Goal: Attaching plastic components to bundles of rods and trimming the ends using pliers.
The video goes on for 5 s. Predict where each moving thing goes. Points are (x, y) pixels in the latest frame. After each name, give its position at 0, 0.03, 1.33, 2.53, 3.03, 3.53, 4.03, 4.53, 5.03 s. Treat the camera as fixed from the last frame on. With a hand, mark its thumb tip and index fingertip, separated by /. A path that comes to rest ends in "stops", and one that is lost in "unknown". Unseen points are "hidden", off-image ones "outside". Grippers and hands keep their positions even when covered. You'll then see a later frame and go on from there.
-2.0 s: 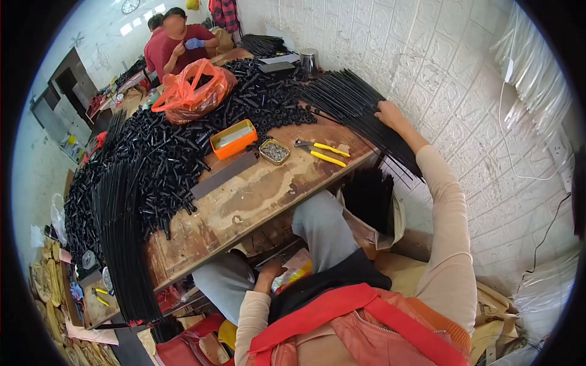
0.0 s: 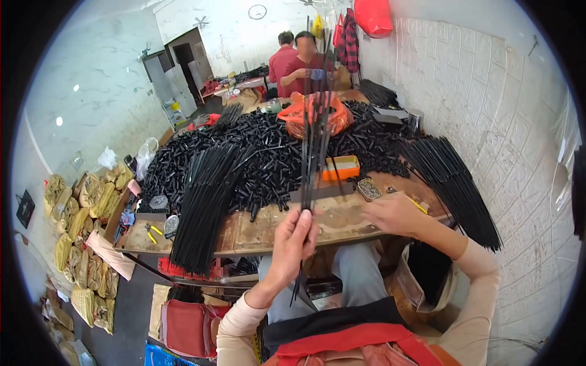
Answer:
bundle of black rods: (309, 178) (309, 176) (307, 173) (246, 186) (264, 186) (281, 191) (244, 185) (282, 189) (315, 205)
pair of black rods: hidden hidden (442, 113) (299, 152) (312, 160) (306, 174) (320, 171) hidden hidden
left hand: (309, 214)/(321, 213) (310, 210)/(322, 209) (314, 200)/(320, 202) (260, 200)/(269, 199) (277, 199)/(284, 199) (291, 201)/(299, 207) (256, 189)/(263, 193) (288, 204)/(299, 205) (312, 206)/(332, 210)
right hand: (365, 212)/(364, 210) (377, 206)/(377, 204) (443, 131)/(441, 131) (304, 166)/(309, 172) (308, 170)/(312, 172) (299, 186)/(305, 191) (315, 163)/(318, 167) (318, 146)/(324, 159) (303, 140)/(295, 147)

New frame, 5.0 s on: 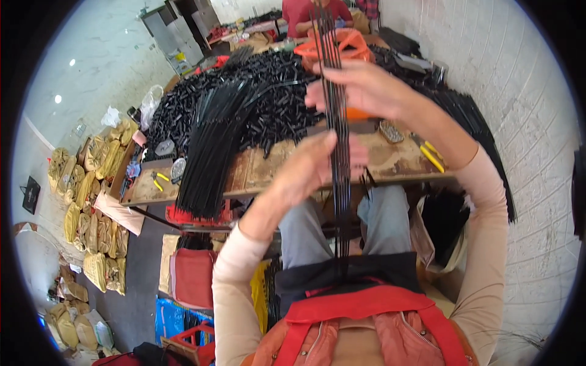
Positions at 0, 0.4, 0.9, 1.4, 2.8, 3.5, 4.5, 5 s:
bundle of black rods: (338, 137) (346, 138) (346, 147) (348, 177) (332, 132) (330, 160) stops
thin metal wire: hidden hidden hidden hidden (361, 110) (341, 134) (330, 140) (334, 138)
left hand: (335, 138)/(355, 145) (344, 142)/(359, 146) (342, 154)/(361, 158) (328, 144)/(355, 156) (341, 173)/(346, 143) (335, 146)/(336, 131) (329, 148)/(333, 137) (323, 147)/(327, 137)
right hand: (326, 67)/(316, 75) (340, 82)/(321, 81) (342, 115)/(320, 116) (349, 223)/(340, 218) (363, 109)/(362, 108) (368, 142)/(348, 130) (357, 149)/(338, 133) (365, 144)/(346, 132)

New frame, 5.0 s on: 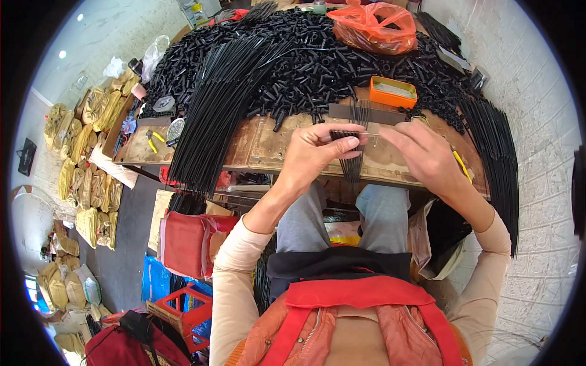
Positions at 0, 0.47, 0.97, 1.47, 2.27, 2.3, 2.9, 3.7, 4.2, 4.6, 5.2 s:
bundle of black rods: (352, 160) (352, 161) (350, 158) (354, 161) (353, 161) (352, 161) (349, 159) (350, 157) (350, 156) (351, 152) (349, 175)
thin metal wire: (368, 134) (364, 135) (363, 132) (359, 133) (343, 212) (342, 215) (341, 210) (355, 205) (364, 202) (371, 193) (352, 237)
thin metal wire: hidden hidden hidden hidden hidden hidden (384, 89) (357, 104) (351, 103) (357, 105) hidden
left hand: (351, 140)/(358, 127) (356, 146)/(364, 133) (347, 139)/(353, 126) (356, 147)/(362, 131) (344, 173)/(368, 154) (343, 173)/(367, 155) (339, 173)/(365, 155) unknown
right hand: (403, 149)/(386, 131) (399, 151)/(379, 128) (392, 141)/(384, 126) (387, 147)/(376, 130) (395, 95)/(394, 92) (395, 94)/(394, 92) (394, 93)/(392, 90) (373, 114)/(362, 104) (365, 107)/(363, 102) (375, 107)/(371, 104) (396, 95)/(396, 94)

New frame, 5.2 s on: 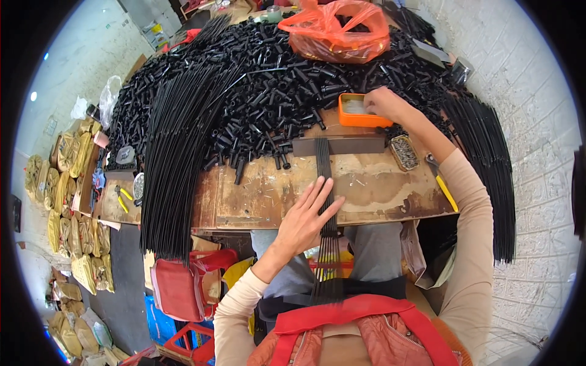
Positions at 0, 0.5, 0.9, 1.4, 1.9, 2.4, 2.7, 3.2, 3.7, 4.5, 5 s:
bundle of black rods: (328, 220) (328, 226) (329, 228) (330, 228) (330, 227) (330, 227) (329, 226) (328, 206) (374, 201) (366, 209) (343, 234)
thin metal wire: (337, 288) (320, 329) (323, 329) (324, 328) (324, 327) (325, 327) (325, 320) hidden hidden hidden hidden
thin metal wire: (363, 104) (329, 134) (333, 137) (326, 138) (327, 137) (321, 138) (321, 136) hidden hidden hidden hidden
left hand: (318, 220)/(344, 197) (315, 226)/(345, 200) (316, 224)/(344, 200) (317, 224)/(344, 199) (316, 223)/(344, 199) (317, 224)/(344, 199) (317, 223)/(344, 198) (330, 174)/(337, 161) (370, 231)/(375, 235) (361, 252)/(362, 239) (331, 280)/(332, 265)
right hand: (373, 108)/(372, 106) (354, 135)/(350, 132) (356, 136)/(349, 130) (355, 139)/(341, 132) (348, 135)/(343, 131) (338, 135)/(334, 132) (344, 132)/(338, 126) (329, 254)/(316, 239) (403, 107)/(360, 98) (368, 205)/(363, 230) (342, 238)/(335, 238)

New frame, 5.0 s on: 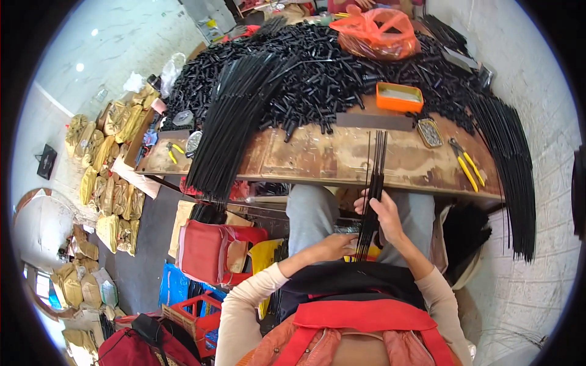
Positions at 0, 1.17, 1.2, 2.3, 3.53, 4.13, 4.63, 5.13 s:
bundle of black rods: (373, 201) (377, 190) (377, 191) (360, 262) stops
thin metal wire: hidden hidden hidden (345, 200) (361, 195) stops
thin metal wire: hidden hidden hidden (351, 204) (361, 199) stops
long black plastic sleeve: hidden (319, 129) (319, 133) (295, 185) (316, 194) stops
small black plastic cap: hidden hidden hidden (312, 178) (337, 191) stops
left hand: (355, 250)/(359, 237) (309, 132)/(322, 126) (309, 132)/(322, 126) (312, 177)/(314, 177) (333, 193)/(339, 189) (338, 194)/(340, 184) (335, 192)/(337, 179) (336, 194)/(340, 188)
right hand: (371, 198)/(364, 200) (369, 191)/(368, 184) (369, 191)/(369, 184) (352, 230)/(349, 228) (351, 226)/(351, 226) stops

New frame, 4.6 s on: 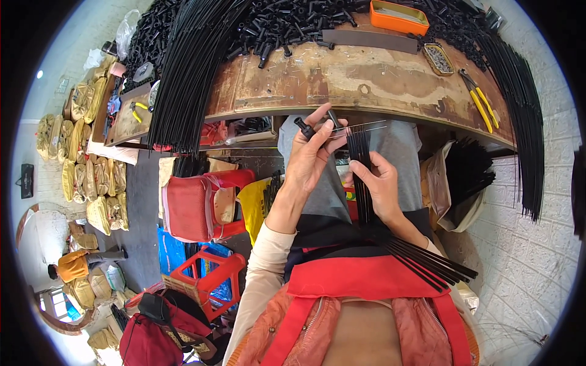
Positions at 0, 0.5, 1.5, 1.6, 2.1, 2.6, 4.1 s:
long black plastic sleeve: (304, 128) (306, 127) (310, 126) (310, 126) (312, 133) (313, 139) (338, 107)
small black plastic cap: (333, 120) (336, 120) (340, 119) (339, 119) (337, 124) (342, 128) (346, 129)
left hand: (329, 124)/(330, 108) (331, 125)/(335, 118) (333, 124)/(339, 115) (333, 124)/(339, 116) (336, 135)/(336, 118) (338, 139)/(344, 126) (340, 116)/(346, 107)
right hand: (354, 163)/(353, 163) (354, 163)/(352, 163) (353, 159)/(352, 160) (352, 158)/(352, 160) (352, 157)/(350, 153) (357, 157)/(349, 153) (358, 159)/(346, 147)

